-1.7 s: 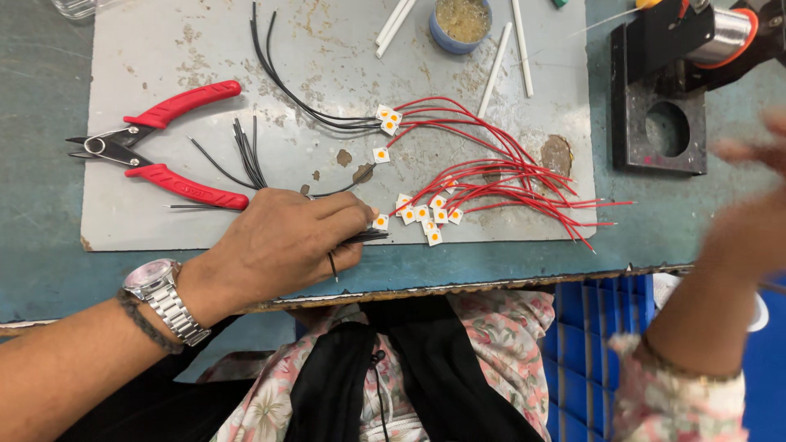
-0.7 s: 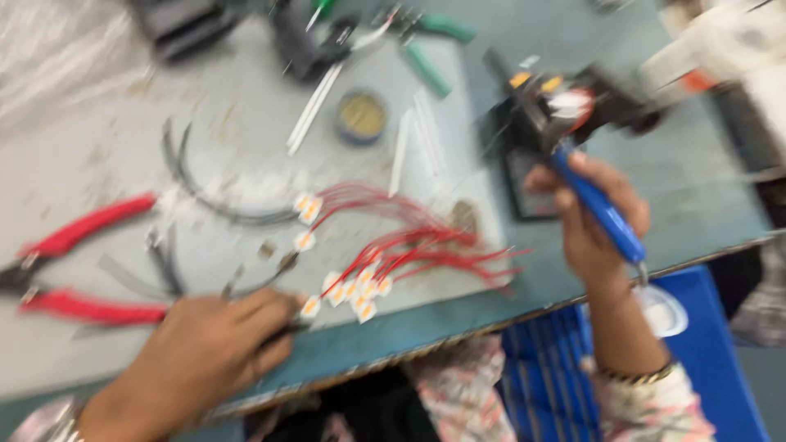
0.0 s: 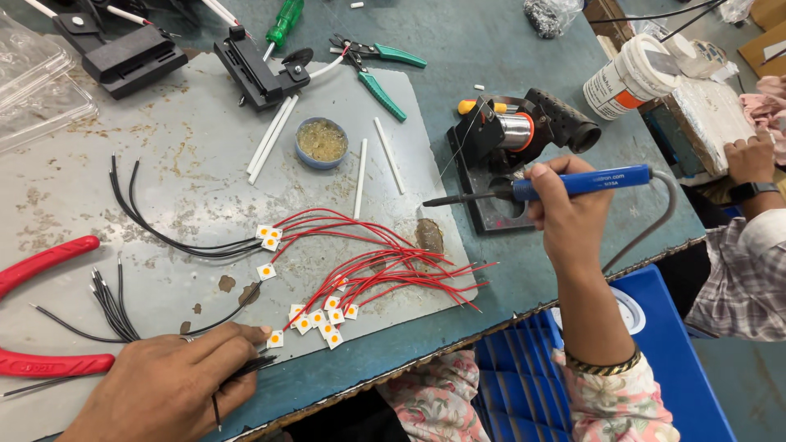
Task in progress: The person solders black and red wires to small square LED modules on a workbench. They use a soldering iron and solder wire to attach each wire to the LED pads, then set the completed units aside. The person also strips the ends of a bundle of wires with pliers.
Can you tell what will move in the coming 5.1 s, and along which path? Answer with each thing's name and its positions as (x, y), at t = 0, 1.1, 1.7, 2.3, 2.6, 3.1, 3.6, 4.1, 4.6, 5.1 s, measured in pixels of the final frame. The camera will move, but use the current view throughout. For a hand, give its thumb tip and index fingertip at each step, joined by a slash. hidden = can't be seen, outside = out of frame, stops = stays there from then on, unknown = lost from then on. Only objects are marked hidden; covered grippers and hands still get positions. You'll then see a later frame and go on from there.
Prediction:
blue soldering iron: (537, 188) (527, 172) (533, 179) (540, 250) (474, 305) (419, 317) (418, 311) (427, 274) (442, 255) (343, 273)
small bunch of black wires: (249, 367) (259, 363) (260, 363) (276, 347) (277, 348) (273, 351) (257, 338) (240, 323) (222, 307) (249, 334)
square LED module with red lead: (275, 338) (275, 338) (275, 338) (275, 338) (275, 338) (275, 338) (275, 338) (275, 338) (262, 295) (266, 295)
left hand: (248, 376)/(248, 353) (258, 382)/(255, 348) (255, 381)/(259, 348) (271, 366)/(263, 339) (268, 363)/(258, 345) (270, 361)/(260, 344) (269, 359)/(253, 348) (270, 362)/(254, 348) (244, 324)/(232, 297) (252, 345)/(259, 314)
right hand: (540, 166)/(536, 178) (527, 149)/(521, 162) (531, 158)/(526, 171) (568, 245)/(554, 245) (485, 294)/(485, 289) (399, 310)/(409, 294) (406, 299)/(417, 289) (433, 254)/(436, 255) (472, 284)/(455, 246) (332, 305)/(329, 290)

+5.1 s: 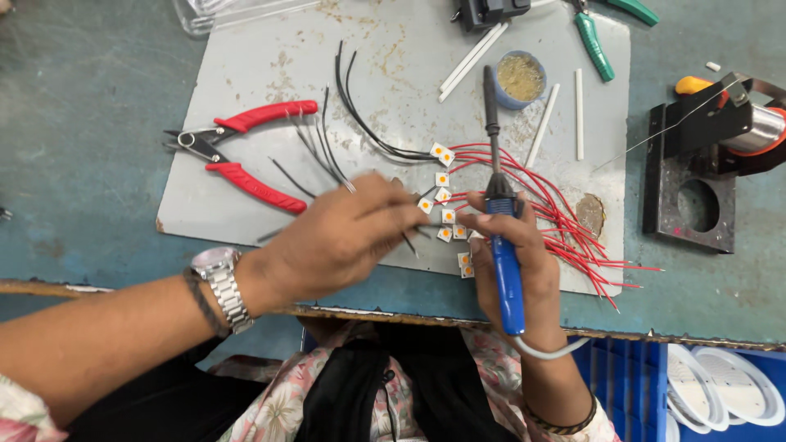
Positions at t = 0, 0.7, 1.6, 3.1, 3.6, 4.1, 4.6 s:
blue soldering iron: (501, 211) (527, 209) (461, 203) (591, 274) (560, 256) (546, 260) (570, 256)
small bunch of black wires: (405, 231) (390, 236) (407, 253) (414, 260) stops
square LED module with red lead: (445, 233) (445, 233) (435, 226) (426, 224) stops
left hand: (404, 241)/(420, 217) (404, 241)/(404, 227) (401, 267)/(403, 239) (395, 249)/(400, 238) (395, 250)/(393, 241) stops
right hand: (475, 237)/(486, 220) (486, 244)/(515, 221) (455, 241)/(454, 216) (606, 272)/(602, 260) (550, 242)/(556, 243) (533, 251)/(539, 238) (563, 243)/(567, 238)

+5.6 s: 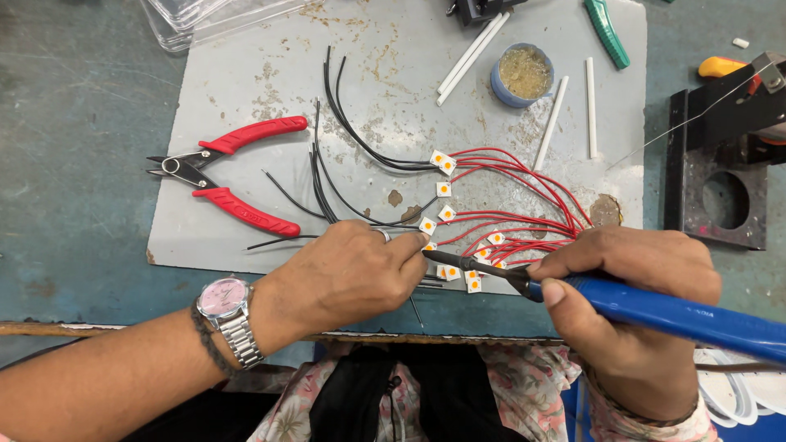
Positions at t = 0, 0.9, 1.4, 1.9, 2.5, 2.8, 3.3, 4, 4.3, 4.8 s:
blue soldering iron: (567, 291) (590, 290) (561, 199) (542, 138) (520, 127) (536, 177) (491, 203) (479, 213) (474, 215) (705, 266)
small bunch of black wires: (424, 282) (423, 282) (387, 199) (391, 208) (396, 204) (393, 187) (395, 232) (407, 276) (401, 267) (395, 260)
square LED module with red lead: (427, 226) (427, 226) (420, 189) hidden hidden hidden hidden hidden hidden hidden
square LED module with red lead: (429, 248) (429, 249) (420, 206) (423, 208) (432, 196) stops
square LED module with red lead: (447, 214) (447, 214) (439, 176) (440, 184) (440, 184) (455, 226) (432, 253) stops
left hand: (397, 272)/(385, 271) (399, 270)/(390, 267) (408, 206)/(391, 194) (408, 213)/(395, 204) (408, 223)/(399, 196) (410, 194)/(407, 182) (398, 243)/(414, 222) (400, 281)/(400, 269) (402, 277)/(410, 254) (403, 269)/(416, 249)
right hand: (549, 286)/(551, 264) (579, 281)/(585, 259) (530, 226)/(546, 201) (495, 184)/(520, 150) (493, 175)/(507, 144) (483, 229)/(515, 200) (459, 249)/(473, 223) (451, 258)/(462, 232) (455, 261)/(457, 233) (690, 313)/(679, 271)

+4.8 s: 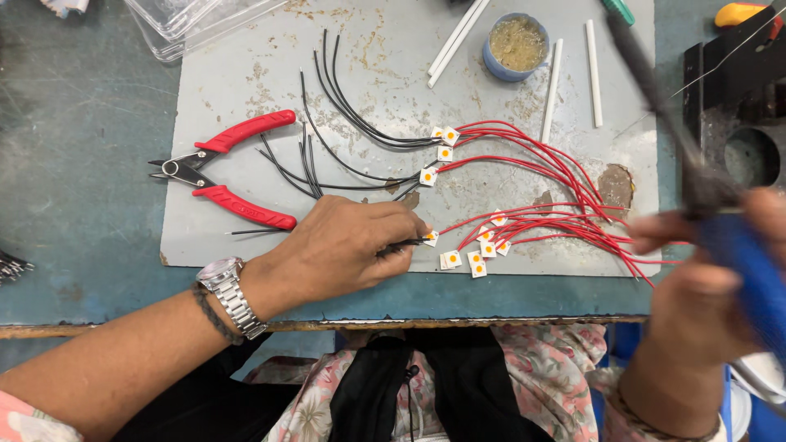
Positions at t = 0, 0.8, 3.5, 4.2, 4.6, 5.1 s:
blue soldering iron: (725, 227) outside hidden (610, 255) (585, 252) (562, 253)
right hand: (709, 278)/(697, 235) outside unknown

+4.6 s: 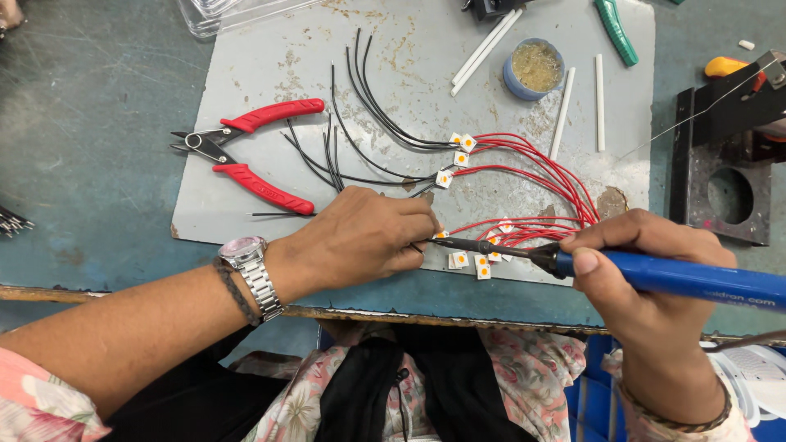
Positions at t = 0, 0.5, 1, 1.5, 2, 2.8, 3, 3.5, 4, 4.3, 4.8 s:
blue soldering iron: (586, 264) (568, 261) (593, 258) (573, 258) (646, 228) (509, 198) (511, 211) (540, 221) (546, 233) (501, 239) (503, 242)
small bunch of black wires: (415, 247) (418, 248) (419, 247) (421, 251) (420, 250) (414, 203) (431, 238) (416, 243) (428, 258) (425, 273) (425, 267)
square LED module with red lead: (441, 235) (441, 235) (442, 236) (442, 235) (442, 234) (451, 203) stops
left hand: (417, 255)/(423, 234) (417, 256)/(426, 234) (418, 254)/(428, 236) (420, 260)/(424, 237) (419, 258)/(422, 237) (425, 212)/(431, 198) (429, 246)/(447, 228) (425, 254)/(425, 239) (429, 270)/(422, 258) (425, 271)/(422, 256) (423, 269)/(421, 253)
right hand: (579, 247)/(581, 241) (558, 248)/(561, 239) (585, 240)/(591, 231) (569, 243)/(573, 234) (622, 275)/(622, 249) (457, 243)/(494, 212) (454, 253)/(492, 219) (477, 257)/(519, 234) (487, 262)/(526, 243) (474, 261)/(490, 248) (477, 265)/(491, 249)

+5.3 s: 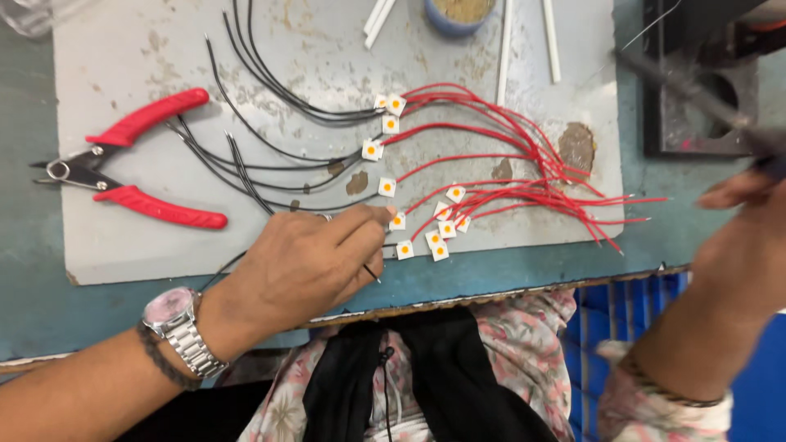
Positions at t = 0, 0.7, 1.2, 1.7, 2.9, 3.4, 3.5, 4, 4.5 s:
blue soldering iron: (774, 162) (777, 53) (777, 67) (775, 66) (778, 56) (777, 98) (770, 138) (586, 215) (554, 204)
small bunch of black wires: (373, 258) (376, 258) (376, 256) (378, 256) (375, 259) (381, 254) (381, 252) (382, 241) (386, 239)
left hand: (378, 257)/(371, 238) (378, 257)/(370, 236) (378, 254)/(366, 237) (380, 258)/(371, 237) (378, 257)/(371, 235) (379, 256)/(378, 233) (379, 255)/(377, 231) stops
right hand: (774, 179)/(764, 159) (780, 64)/(765, 99) (776, 68)/(764, 99) (768, 67)/(759, 93) (761, 61)/(758, 79) (770, 120)/(757, 131) (755, 153)/(738, 162) (580, 202)/(585, 197) (541, 196)/(545, 183)

